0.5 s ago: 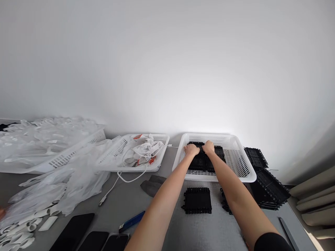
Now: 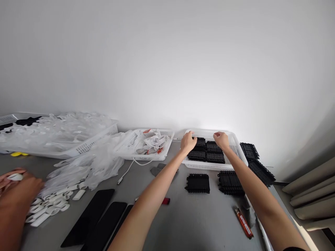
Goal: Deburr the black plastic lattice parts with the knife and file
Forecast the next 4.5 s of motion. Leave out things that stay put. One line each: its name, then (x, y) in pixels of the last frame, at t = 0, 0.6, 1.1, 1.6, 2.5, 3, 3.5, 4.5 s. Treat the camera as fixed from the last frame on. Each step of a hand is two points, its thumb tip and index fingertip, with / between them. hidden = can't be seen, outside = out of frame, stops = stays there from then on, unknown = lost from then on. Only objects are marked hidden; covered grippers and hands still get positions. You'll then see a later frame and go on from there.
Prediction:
black plastic lattice part: (198, 183) (198, 183) (201, 181) (199, 178) (222, 160) (221, 162) (223, 164) (220, 163)
orange utility knife: (243, 222) (243, 222) (244, 217) (242, 205) (249, 163) (247, 164) (248, 165) (257, 170)
left hand: (195, 138)/(194, 134) (200, 195)/(201, 175) (199, 192)/(198, 170) (202, 185)/(184, 167) (218, 174)/(209, 152) (219, 180)/(214, 159) (219, 182)/(215, 158) (218, 179)/(211, 158)
right hand: (214, 136)/(213, 136) (264, 224)/(258, 216) (247, 219)/(246, 215) (238, 204)/(241, 213) (240, 159)/(239, 165) (238, 159)/(238, 165) (239, 160)/(240, 167) (257, 165)/(247, 169)

